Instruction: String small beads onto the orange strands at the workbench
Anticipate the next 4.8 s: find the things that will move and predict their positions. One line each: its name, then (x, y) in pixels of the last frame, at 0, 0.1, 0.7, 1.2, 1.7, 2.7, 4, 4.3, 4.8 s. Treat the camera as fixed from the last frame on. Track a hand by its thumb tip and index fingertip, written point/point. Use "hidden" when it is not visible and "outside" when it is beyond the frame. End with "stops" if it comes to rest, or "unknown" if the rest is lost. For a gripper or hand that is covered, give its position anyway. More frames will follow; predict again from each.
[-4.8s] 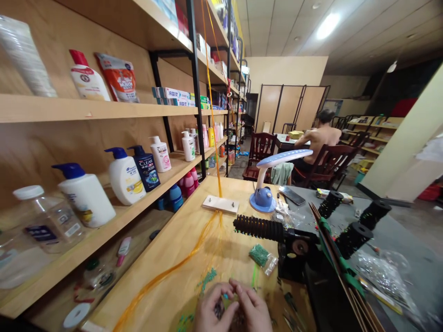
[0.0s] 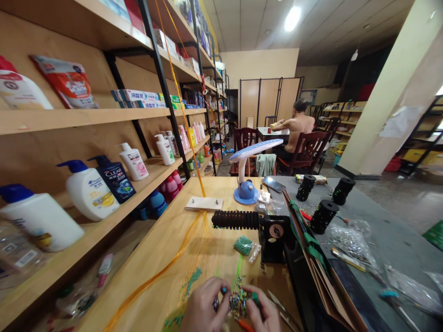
thin beading thread: (227, 291) (228, 292) (232, 295) (232, 295) (232, 295) (233, 296) (223, 297) (223, 297) (222, 301)
left hand: (227, 290)/(231, 298) (227, 291)/(231, 299) (230, 294)/(233, 301) (229, 294)/(233, 302) (229, 294)/(233, 301) (236, 299)/(233, 303) (224, 292)/(222, 305) (225, 292)/(219, 305) (227, 297)/(217, 307)

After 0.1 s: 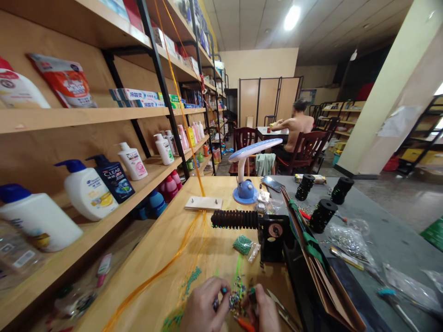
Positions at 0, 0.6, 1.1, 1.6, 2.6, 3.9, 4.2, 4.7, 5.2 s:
thin beading thread: (228, 291) (231, 294) (232, 295) (231, 294) (233, 295) (223, 296) (223, 296) (222, 300) (223, 301)
left hand: (227, 290)/(231, 299) (229, 294)/(233, 300) (229, 294)/(233, 301) (229, 294)/(233, 300) (235, 298)/(232, 302) (224, 291)/(221, 304) (225, 291)/(219, 304) (227, 296)/(217, 307) (223, 296)/(219, 304)
right hand: (254, 284)/(240, 305) (247, 279)/(244, 308) (246, 279)/(243, 309) (247, 279)/(243, 308) (238, 288)/(238, 299) (229, 290)/(231, 299) (226, 296)/(227, 294) (227, 300)/(229, 289) (226, 300)/(228, 288)

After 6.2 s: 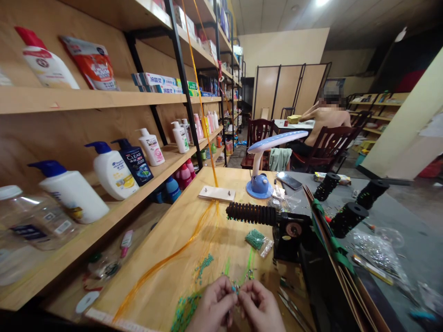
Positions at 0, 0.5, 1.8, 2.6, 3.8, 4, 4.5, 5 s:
thin beading thread: (237, 291) (239, 289) (240, 291) (223, 275) (223, 252) (223, 250) (224, 254) (220, 260)
left hand: (242, 292)/(232, 300) (242, 287)/(235, 297) (242, 295)/(238, 300) (224, 263)/(228, 265) (224, 238)/(219, 248) (222, 235)/(218, 244) (221, 236)/(217, 246) (222, 258)/(223, 263)
right hand: (239, 289)/(241, 300) (241, 288)/(242, 295) (241, 284)/(241, 294) (221, 283)/(228, 298) (227, 258)/(227, 267) (228, 259)/(227, 267) (229, 263)/(229, 273) (222, 261)/(222, 262)

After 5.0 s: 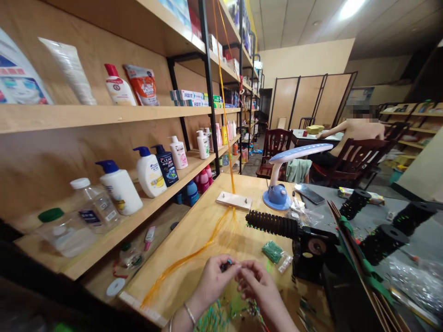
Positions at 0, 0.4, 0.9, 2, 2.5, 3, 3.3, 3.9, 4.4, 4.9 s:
thin beading thread: (239, 267) (245, 281) (247, 289) (249, 294) (242, 295) (240, 297) (240, 297) (241, 296) (246, 293) (255, 292)
left hand: (242, 265)/(241, 271) (218, 272)/(219, 277) (214, 276)/(220, 276) (217, 270)/(216, 277) (228, 278)/(220, 281) (239, 290)/(233, 290) (240, 291)/(234, 289) (241, 293)/(236, 288) (247, 294)/(242, 295) (258, 291)/(252, 292)
right hand: (242, 268)/(240, 269) (244, 279)/(248, 288) (247, 288)/(250, 299) (249, 291)/(251, 304) (246, 293)/(245, 304) (245, 296)/(242, 308) (246, 298)/(243, 310) (247, 295)/(244, 308) (252, 293)/(248, 296) (257, 289)/(253, 297)

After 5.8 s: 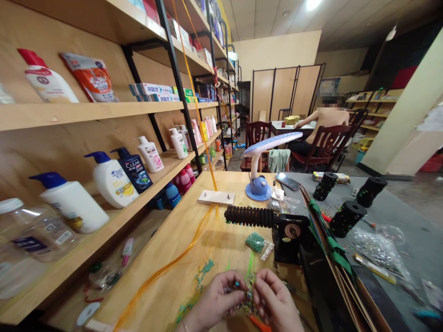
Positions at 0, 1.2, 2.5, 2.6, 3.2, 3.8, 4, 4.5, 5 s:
left hand: (248, 294)/(245, 292) (247, 289)/(240, 281) stops
right hand: (257, 276)/(256, 285) (248, 284)/(248, 297) (247, 286)/(248, 298) (248, 285)/(248, 298) (248, 285)/(248, 297) (246, 286)/(248, 298) (247, 287)/(248, 300) stops

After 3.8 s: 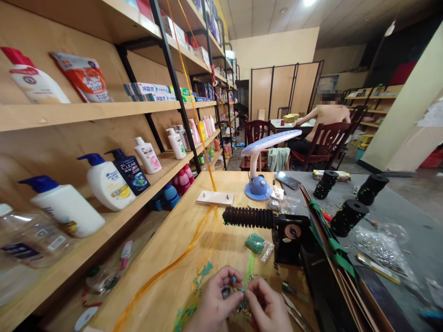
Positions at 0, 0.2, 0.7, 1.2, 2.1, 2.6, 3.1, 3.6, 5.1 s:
left hand: (245, 294)/(240, 285) (245, 294)/(241, 288) (247, 291)/(241, 290) (245, 293)/(240, 286) (246, 292)/(242, 292) (247, 289)/(242, 287) (243, 291)/(240, 288) (243, 292)/(245, 299) (241, 282)/(239, 277)

